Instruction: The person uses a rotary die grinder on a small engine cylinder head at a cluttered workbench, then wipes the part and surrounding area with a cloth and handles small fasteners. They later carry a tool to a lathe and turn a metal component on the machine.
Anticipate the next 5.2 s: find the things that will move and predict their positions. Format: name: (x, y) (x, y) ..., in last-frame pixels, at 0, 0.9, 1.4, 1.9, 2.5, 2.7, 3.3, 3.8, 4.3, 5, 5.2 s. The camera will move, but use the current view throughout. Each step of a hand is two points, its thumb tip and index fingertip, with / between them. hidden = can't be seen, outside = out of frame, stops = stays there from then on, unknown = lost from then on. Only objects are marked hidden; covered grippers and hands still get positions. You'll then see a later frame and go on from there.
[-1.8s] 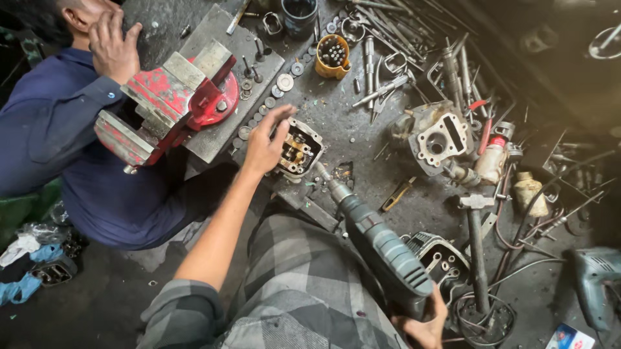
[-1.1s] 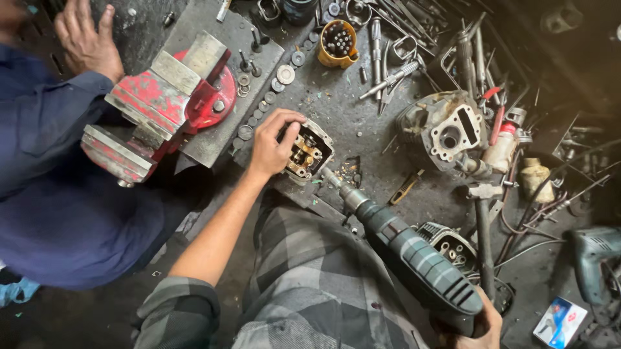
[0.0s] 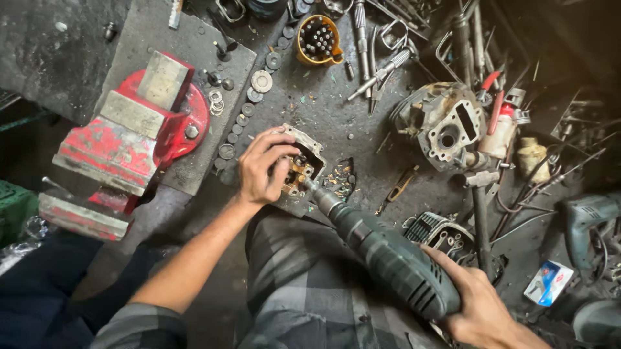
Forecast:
grey-green electric drill with grinding bit: (396, 260) (385, 252) (412, 257) (416, 249) (377, 248) (372, 259) (359, 273) (376, 276) (413, 290) (422, 291) (434, 291)
left hand: (285, 160)/(294, 151) (306, 158)/(306, 152) (313, 180)/(326, 139) (298, 170)/(253, 147) (310, 149)/(308, 141) (308, 147)/(305, 142) (309, 150)/(307, 147) (308, 153)/(307, 147) (438, 244)/(456, 248) (470, 240)/(456, 249) (487, 247)/(470, 254)
right hand: (439, 309)/(418, 244) (423, 305)/(416, 257) (430, 318)/(423, 299) (429, 303)/(424, 290) (400, 293)/(406, 262) (397, 315)/(400, 270) (389, 335)/(384, 270) (390, 343)/(396, 299) (395, 326)/(435, 296) (419, 336)/(462, 316) (427, 331)/(477, 319)

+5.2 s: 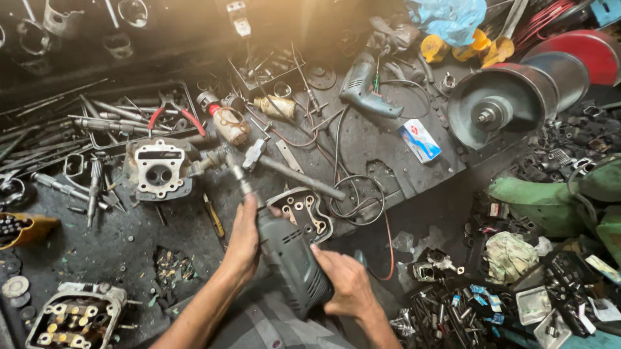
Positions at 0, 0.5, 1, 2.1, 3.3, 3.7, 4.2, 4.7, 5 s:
grey-green electric drill with grinding bit: (289, 260) (340, 106) (326, 91) (327, 100) stops
small cylinder head with brass-coloured interior: (76, 320) (76, 320) (76, 320) (76, 320) (76, 320) (76, 320) (76, 320) (76, 320) (89, 306)
grey cloth rag: (393, 35) (393, 35) (393, 35) (404, 4) (184, 311) outside (86, 347) (110, 334) (101, 338)
left hand: (248, 197)/(265, 210) (198, 255)/(215, 242) (159, 289)/(175, 277) (104, 265)/(84, 273) outside/(179, 331) outside outside/(24, 334) (51, 337)/(51, 333) (36, 320)/(40, 306)
right hand: (325, 294)/(317, 245) (350, 149)/(342, 107) (321, 121)/(328, 70) outside (195, 285)/(191, 281) (117, 348)/(112, 335) (97, 344)/(90, 338) (127, 313)/(130, 291) (123, 325)/(134, 294)

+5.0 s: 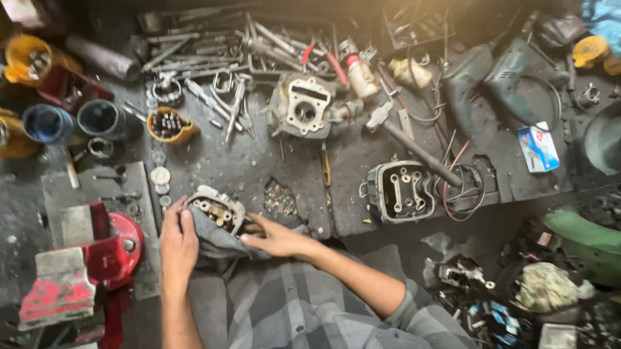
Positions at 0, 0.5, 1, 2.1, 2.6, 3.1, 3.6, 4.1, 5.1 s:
small cylinder head with brass-coloured interior: (215, 213) (230, 205) (222, 198) (230, 198) (223, 202) stops
grey cloth rag: (221, 242) (237, 242) (238, 248) (229, 231) (250, 220) (200, 261) (237, 251) (240, 224) (241, 224)
left hand: (186, 212)/(185, 201) (203, 202)/(197, 198) (191, 198)/(191, 203) (199, 197)/(198, 198) (254, 212)/(249, 209) (156, 259)/(157, 256) (258, 255)/(254, 239) (249, 237)/(233, 212) (246, 217)/(240, 209)
right hand: (243, 238)/(244, 215) (251, 207)/(246, 209) (247, 193)/(244, 194) (262, 226)/(256, 210) (285, 233)/(272, 204) (305, 220)/(305, 214) (280, 246)/(273, 237) (246, 217)/(245, 209) (264, 213)/(261, 193)

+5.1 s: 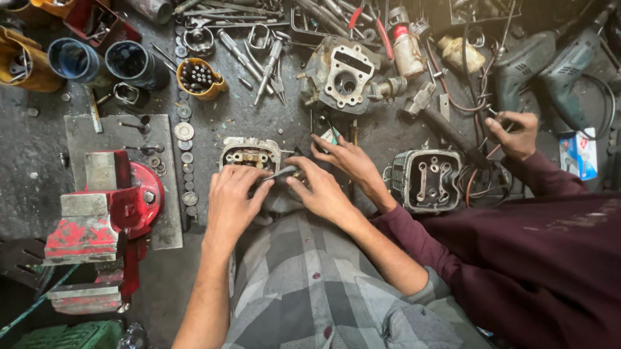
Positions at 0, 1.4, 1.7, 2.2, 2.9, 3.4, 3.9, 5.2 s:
grey cloth rag: (279, 192) (265, 203) stops
small teal and white carton: (327, 141) (315, 168) (311, 173) (287, 174) (296, 204) (304, 206) (312, 224) (196, 195)
left hand: (271, 184)/(266, 175) (321, 183)/(318, 149) (312, 183)/(315, 149) (310, 173)/(293, 166) (302, 210)/(302, 188) (312, 223)/(314, 172) (333, 242)/(317, 212) (280, 172)/(273, 162)
right hand: (288, 183)/(287, 162) (327, 176)/(324, 165) (317, 180)/(315, 170) (326, 169)/(324, 160) (305, 213)/(299, 197) (314, 205)/(313, 195) (330, 162)/(308, 166) (319, 167)/(318, 161)

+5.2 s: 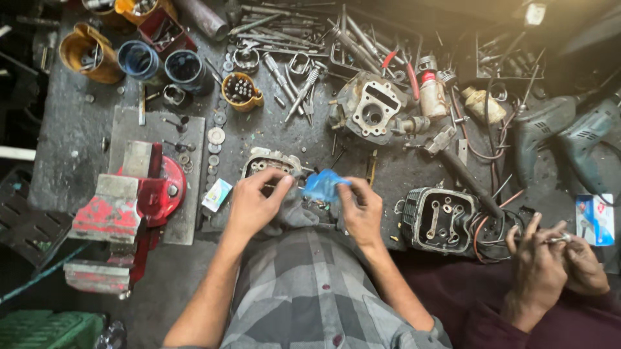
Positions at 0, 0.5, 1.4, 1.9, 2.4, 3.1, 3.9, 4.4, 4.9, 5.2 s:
small blue plastic packet: (323, 185) (274, 149) (276, 133) (275, 138) (279, 134) (292, 162) (352, 137) (318, 175) (240, 220) (240, 220)
yellow utility knife: (373, 167) (372, 167) (307, 123) (285, 124) (305, 131) (278, 72) stops
pair of small metal valve guides: hidden hidden hidden hidden hidden hidden (351, 144) (358, 163) (314, 186) (297, 193)
left hand: (299, 187)/(294, 176) (271, 148)/(269, 141) (277, 120)/(265, 118) (278, 120)/(267, 116) (279, 120)/(268, 114) (291, 158)/(284, 141) (339, 157)/(336, 145) (307, 186)/(306, 176) (287, 175)/(295, 164) (305, 193)/(310, 186)
right hand: (336, 188)/(336, 182) (367, 168)/(380, 158) (292, 143)/(293, 128) (284, 135)/(285, 126) (302, 153)/(301, 146) (293, 157)/(293, 144) (365, 149)/(356, 145) (366, 149)/(355, 149) (329, 182)/(331, 160) (347, 158)/(355, 148)

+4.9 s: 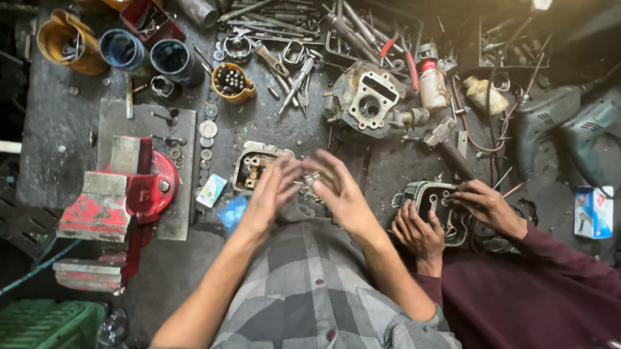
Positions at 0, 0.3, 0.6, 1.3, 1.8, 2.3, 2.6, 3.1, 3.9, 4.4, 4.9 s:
pair of small metal valve guides: (309, 180) (291, 188) (299, 186) (308, 185) (312, 183) (302, 182) (298, 179) (295, 175) (292, 177) (260, 180) (265, 177)
thin engine valve: hidden (333, 154) (333, 162) (347, 183) (358, 186) (334, 189) (331, 194) (321, 199) (300, 181) (287, 121) (284, 125)
left hand: (280, 170)/(289, 158) (300, 188)/(305, 180) (306, 188)/(315, 183) (303, 184)/(319, 174) (309, 184)/(327, 179) (291, 172)/(299, 167) (285, 169)/(290, 166) (280, 171)/(283, 165) (280, 179)/(283, 178) (252, 176)/(257, 173) (269, 176)/(273, 174)
right hand: (324, 177)/(326, 154) (343, 151)/(351, 141) (346, 153)/(349, 147) (362, 173)/(370, 162) (372, 184)/(385, 173) (349, 193)/(364, 186) (341, 200)/(359, 194) (322, 206)/(347, 210) (302, 190)/(296, 184) (286, 123)/(290, 113) (305, 178)/(311, 172)

